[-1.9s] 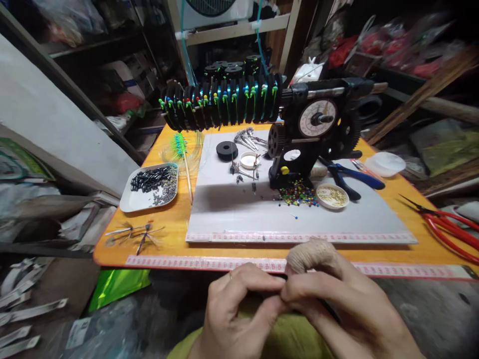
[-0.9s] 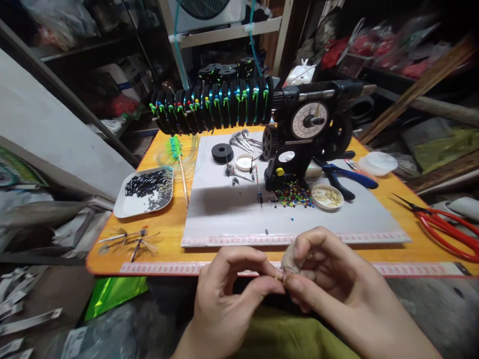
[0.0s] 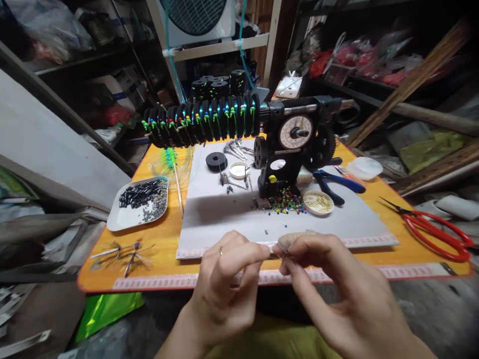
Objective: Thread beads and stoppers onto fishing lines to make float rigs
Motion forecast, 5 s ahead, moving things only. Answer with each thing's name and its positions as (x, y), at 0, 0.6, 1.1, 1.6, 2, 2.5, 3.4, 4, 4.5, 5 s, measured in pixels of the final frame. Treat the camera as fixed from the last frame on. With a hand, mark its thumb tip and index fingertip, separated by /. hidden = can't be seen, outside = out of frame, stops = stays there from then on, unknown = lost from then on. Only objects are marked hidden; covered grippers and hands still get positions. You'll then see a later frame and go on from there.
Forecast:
thin fishing line rig with beads and stoppers: (275, 252) (305, 263) (279, 246) (264, 246) (268, 234) (271, 233) (261, 237) (260, 235) (257, 237) (256, 244)
left hand: (255, 265)/(272, 256) (274, 268)/(307, 263) (267, 251)/(280, 252) (246, 244)/(251, 257) (248, 232)/(255, 235) (264, 238)/(270, 237) (261, 239)/(257, 248) (253, 242)/(261, 246) (257, 242)/(254, 242) (245, 250)/(246, 254)
right hand: (294, 262)/(288, 254) (307, 276)/(312, 274) (287, 249)/(294, 234) (292, 258)/(270, 250) (296, 244)/(285, 247) (286, 251)/(270, 235) (269, 246)/(260, 248) (272, 242)/(265, 248) (274, 242)/(259, 237) (266, 245)/(266, 250)

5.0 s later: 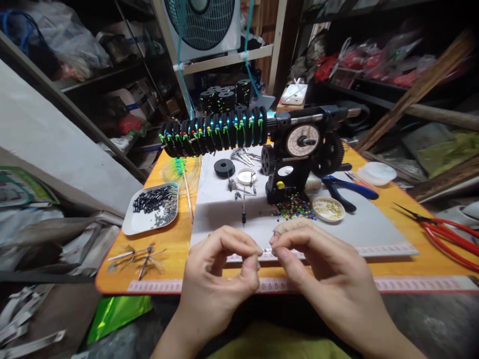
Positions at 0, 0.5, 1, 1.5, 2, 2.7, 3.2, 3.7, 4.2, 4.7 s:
thin fishing line rig with beads and stoppers: (266, 250) (275, 254) (267, 256) (268, 262) (270, 259) (267, 256) (267, 261) (275, 260) (263, 254) (260, 250)
left hand: (256, 256)/(257, 260) (270, 261)/(282, 258) (262, 259)/(267, 260) (266, 264)/(269, 267) (268, 264)/(271, 264) (259, 255)/(254, 259) (264, 254)/(250, 258) (260, 264)/(262, 263) (252, 256)/(259, 255) (246, 249)/(251, 253)
right hand: (276, 252)/(277, 257) (282, 256)/(281, 262) (276, 256)/(272, 264) (271, 259)/(272, 270) (289, 259)/(273, 257) (281, 261)/(272, 252) (291, 261)/(268, 261) (286, 264)/(285, 269) (277, 254)/(272, 258) (269, 250)/(268, 253)

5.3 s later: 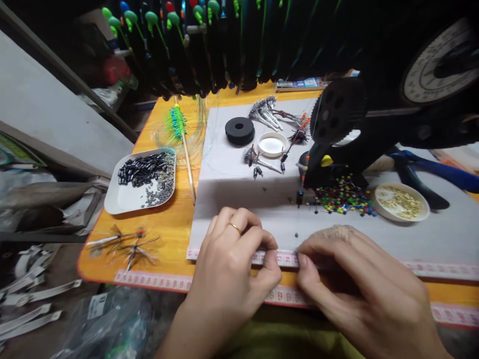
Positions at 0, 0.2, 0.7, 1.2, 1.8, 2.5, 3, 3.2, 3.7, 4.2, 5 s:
thin fishing line rig with beads and stoppers: (287, 251) (290, 251) (296, 252) (299, 250) (299, 251) (297, 250) (303, 253) (317, 270) (382, 338) (359, 283) (320, 258)
left hand: (267, 248)/(272, 253) (267, 248)/(272, 253) (266, 246)/(274, 253) (265, 245)/(273, 252) (265, 245)/(274, 250) (261, 247)/(272, 253) (264, 245)/(277, 252) (271, 264)/(292, 279) (356, 326)/(391, 302) (394, 272)/(412, 266) (357, 268)/(352, 281)
right hand: (301, 258)/(302, 263) (309, 253)/(308, 261) (320, 259)/(321, 264) (330, 259)/(328, 261) (326, 264)/(325, 262) (325, 262)/(327, 265) (328, 261)/(329, 264) (345, 270)/(349, 277) unknown

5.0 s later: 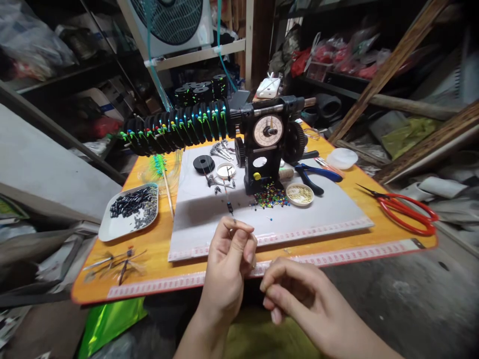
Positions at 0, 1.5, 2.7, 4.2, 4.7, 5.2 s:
red-handled scissors: (397, 207) hidden (370, 202) (362, 220) (382, 204) (384, 289)
thin fishing line rig with beads and stoppers: (239, 229) (239, 270) (240, 261) (242, 288) hidden hidden
left hand: (247, 226)/(249, 234) (239, 249)/(258, 265) (241, 259)/(257, 282) (242, 271)/(257, 295) (228, 242)/(226, 249) (257, 261)/(266, 236)

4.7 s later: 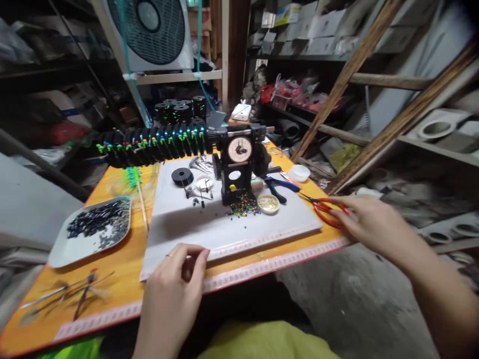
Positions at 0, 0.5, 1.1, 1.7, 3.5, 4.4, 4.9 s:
red-handled scissors: (326, 209) (326, 274) (251, 320) (242, 322) (265, 313) (302, 238) (316, 210)
left hand: (206, 252)/(204, 259) (232, 265)/(239, 241) (236, 287)/(245, 304) (217, 308)/(237, 299) (231, 312)/(242, 288) (187, 198)/(197, 188) (194, 171)/(194, 174)
right hand: (328, 208)/(328, 204) (322, 274)/(309, 257) (268, 283)/(263, 272) (258, 283)/(253, 265) (292, 279)/(301, 257) unknown

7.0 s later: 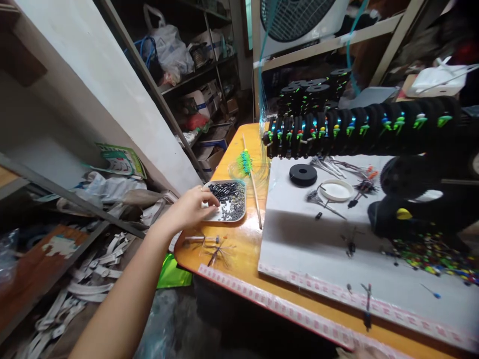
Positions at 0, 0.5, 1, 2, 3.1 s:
thin fishing line rig with beads and stoppers: hidden hidden (387, 317) outside outside
small grey rig fitting: hidden (221, 208) (227, 208) outside outside
left hand: (217, 205)/(219, 208) (226, 208)/(225, 203) (227, 215)/(230, 215) outside outside

